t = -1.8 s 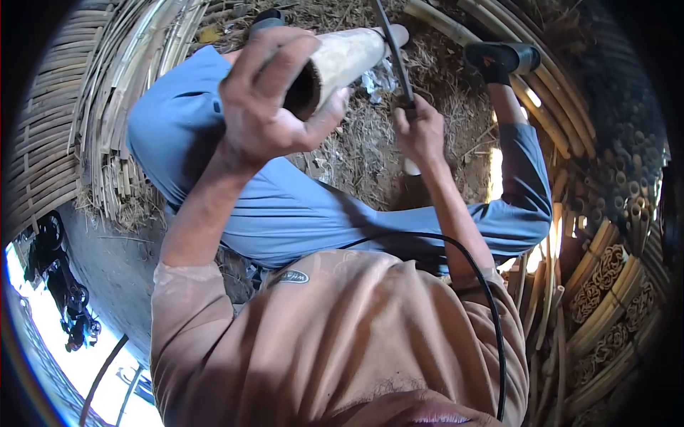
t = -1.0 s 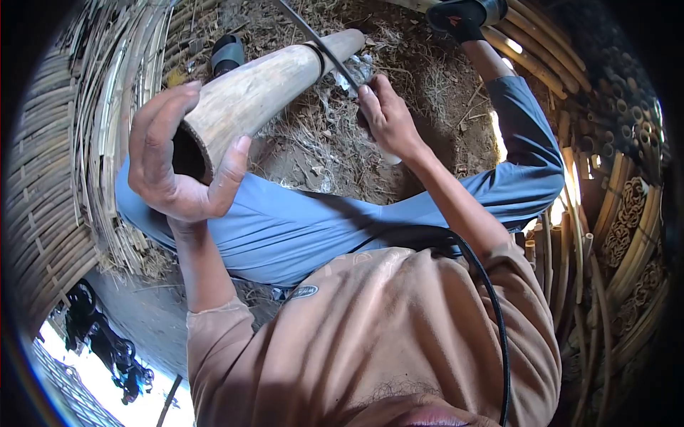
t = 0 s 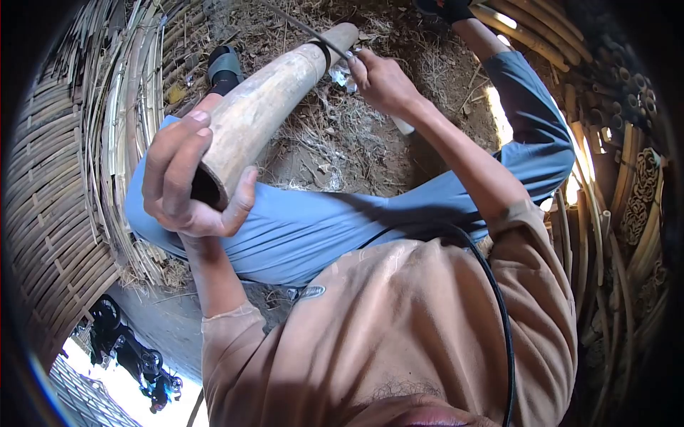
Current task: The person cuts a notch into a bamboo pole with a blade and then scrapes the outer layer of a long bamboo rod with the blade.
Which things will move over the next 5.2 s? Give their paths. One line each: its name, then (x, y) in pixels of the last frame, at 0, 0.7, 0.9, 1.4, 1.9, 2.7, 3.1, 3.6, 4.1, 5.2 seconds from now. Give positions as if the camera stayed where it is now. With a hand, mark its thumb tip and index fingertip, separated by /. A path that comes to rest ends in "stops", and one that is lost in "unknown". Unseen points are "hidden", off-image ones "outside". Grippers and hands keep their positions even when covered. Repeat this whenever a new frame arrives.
short thick bamboo tube: (267, 94) (251, 87) (261, 85) (247, 85) (245, 89) (245, 78) (244, 80) (229, 90) (224, 90) (237, 88)
machete with pale handle: (333, 49) (273, 78) (325, 44) (274, 56) (283, 71) (303, 50) (290, 52) (279, 54) (244, 70) (302, 48)
left hand: (251, 163)/(211, 122) (219, 132)/(170, 111) (226, 132)/(177, 109) (196, 125)/(159, 110) (197, 131)/(160, 115) (141, 142)/(139, 125) (140, 140)/(138, 130) (136, 144)/(137, 136) (129, 143)/(134, 137) (144, 140)/(145, 123)
right hand: (348, 61)/(354, 67) (316, 99)/(322, 99) (339, 64)/(345, 69) (306, 83)/(317, 88) (312, 88)/(326, 90) (315, 68)/(316, 83) (301, 66)/(305, 83) (299, 74)/(305, 94) (276, 102)/(283, 92) (324, 74)/(332, 77)

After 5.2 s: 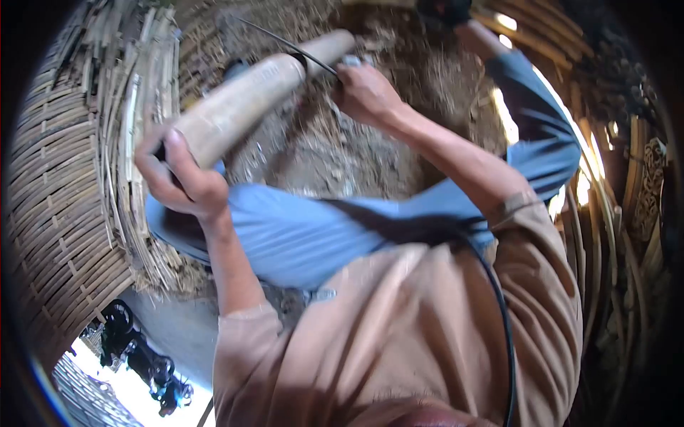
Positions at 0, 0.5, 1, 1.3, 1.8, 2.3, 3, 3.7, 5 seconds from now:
short thick bamboo tube: (251, 92) (247, 93) (235, 98) (235, 92) (235, 91) (237, 88) (251, 82) (247, 87) (260, 84)
machete with pale handle: (310, 58) (299, 71) (269, 84) (274, 65) (267, 81) (268, 81) (290, 62) (328, 55) (343, 49)
left hand: (167, 136)/(167, 122) (159, 134)/(162, 126) (152, 133)/(156, 128) (152, 136)/(152, 129) (175, 122)/(162, 113) (182, 122)/(164, 112) (179, 126)/(170, 127) (174, 123)/(165, 127) (226, 129)/(193, 114)
right hand: (332, 81)/(340, 84) (323, 96)/(329, 102) (310, 113)/(318, 116) (300, 99)/(310, 100) (303, 109)/(314, 107) (318, 105)/(323, 105) (315, 99)/(322, 102) (340, 84)/(343, 92) (359, 78)/(365, 78)

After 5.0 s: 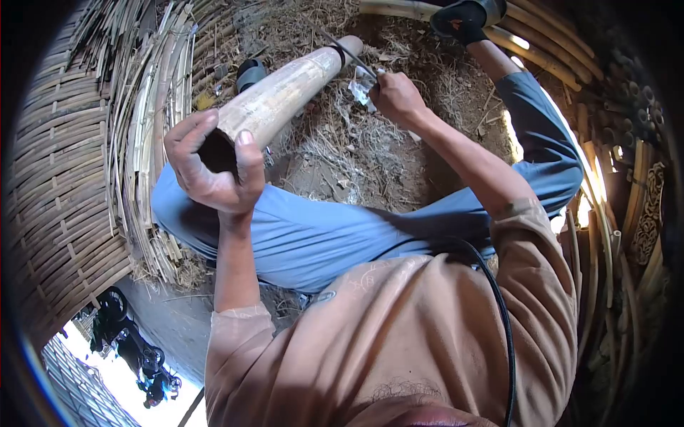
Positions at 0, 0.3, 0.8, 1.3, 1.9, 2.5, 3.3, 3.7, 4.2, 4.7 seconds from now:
short thick bamboo tube: (280, 94) (283, 95) (287, 96) (297, 96) (285, 102) (294, 99) (289, 96) (299, 101) (291, 96) (280, 96)
machete with pale handle: (358, 61) (331, 75) (341, 60) (344, 58) (324, 90) (351, 60) (327, 64) (352, 65) (330, 80) (321, 84)
left hand: (243, 134)/(214, 116) (249, 139)/(219, 118) (252, 147)/(228, 123) (266, 151)/(240, 127) (252, 150)/(226, 128) (264, 156)/(241, 132) (258, 150)/(232, 124) (276, 156)/(252, 130) (254, 146)/(229, 121) (231, 131)/(208, 116)
right hand: (372, 91)/(378, 91) (367, 102)/(370, 101) (372, 92)/(378, 97) (372, 91)/(378, 90) (358, 112)/(367, 111) (381, 91)/(388, 94) (364, 99)/(370, 98) (382, 98)/(389, 100) (365, 113)/(372, 117) (349, 124)/(358, 126)

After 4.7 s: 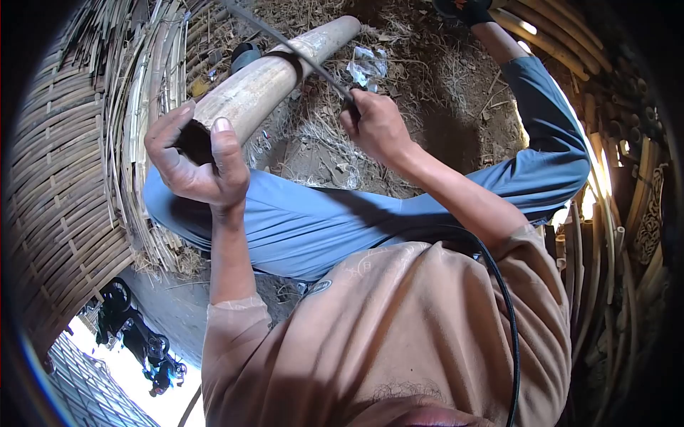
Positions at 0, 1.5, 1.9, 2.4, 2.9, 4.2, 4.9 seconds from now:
short thick bamboo tube: (265, 81) (254, 64) (240, 40) (277, 61) (285, 60) (293, 54) (326, 28)
machete with pale handle: (315, 66) (381, 68) (409, 94) (406, 113) (399, 85) (390, 71) (444, 97)
left hand: (213, 123)/(187, 109) (176, 109)/(157, 87) (140, 71)/(118, 62) (169, 79)/(162, 83) (195, 88)/(176, 77) (190, 74)/(169, 61) (221, 29)/outside
right hand: (345, 108)/(356, 110) (393, 98)/(400, 102) (417, 117)/(418, 104) (403, 128)/(402, 130) (395, 101)/(386, 110) (380, 119)/(387, 117) (436, 129)/(438, 128)

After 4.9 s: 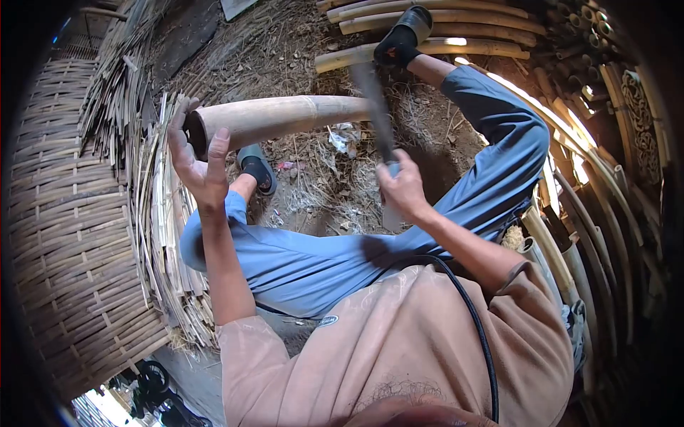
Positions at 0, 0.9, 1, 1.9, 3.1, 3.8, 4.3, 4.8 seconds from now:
short thick bamboo tube: (283, 114) (285, 107) (289, 112) hidden (490, 64) stops
machete with pale handle: (383, 133) (364, 136) (367, 139) (589, 160) (538, 156) (533, 69) (486, 35) hidden
long thin bamboo pole: (566, 133) (566, 133) (566, 133) (566, 133) (566, 133) outside outside (134, 109)
left hand: (220, 128)/(190, 102) (244, 115)/(208, 86) (240, 114)/(213, 92) outside (273, 79)/(271, 47) outside unknown
right hand: (385, 160)/(388, 159) (373, 179)/(371, 171) (381, 178)/(377, 170) (582, 194)/(583, 190) (527, 147)/(525, 150) (520, 85)/(520, 87) (475, 65)/(475, 65) outside

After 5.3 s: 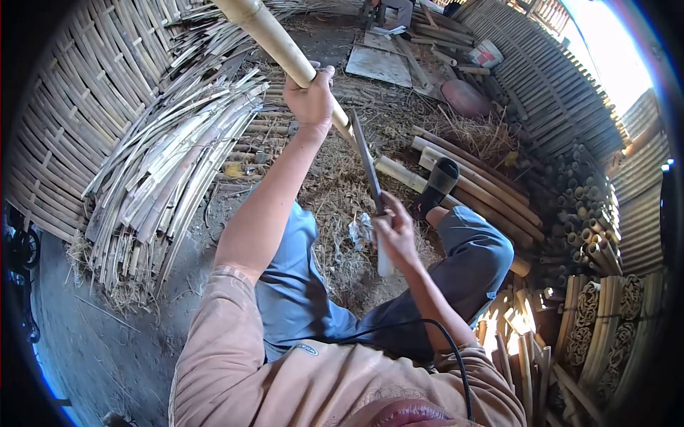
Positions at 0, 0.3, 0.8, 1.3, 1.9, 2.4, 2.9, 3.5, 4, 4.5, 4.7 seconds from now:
machete with pale handle: (372, 179) (367, 197) (356, 187) (353, 182) (352, 177) (351, 168) (346, 166) (349, 164) (358, 182) (336, 164) (362, 180)
long thin bamboo pole: (305, 73) (300, 83) (285, 104) (294, 113) (311, 114) (332, 121) (354, 128) (353, 131) (339, 127) (396, 155) (393, 146)
left hand: (329, 67)/(317, 65) (322, 68)/(311, 65) (278, 79)/(281, 70) (273, 89)/(272, 94) (290, 89)/(291, 84) (301, 88)/(301, 80) (305, 88)/(305, 86) (319, 100)/(320, 95) (309, 101)/(306, 84) (340, 115)/(335, 118) (334, 110)/(333, 108)
right hand: (377, 220)/(381, 193) (362, 224)/(363, 215) (354, 217)/(354, 209) (352, 211)/(354, 208) (350, 211)/(349, 206) (350, 201)/(350, 199) (348, 201)/(349, 199) (357, 202)/(357, 199) (358, 220)/(360, 219) (349, 207)/(353, 202) (361, 214)/(361, 212)

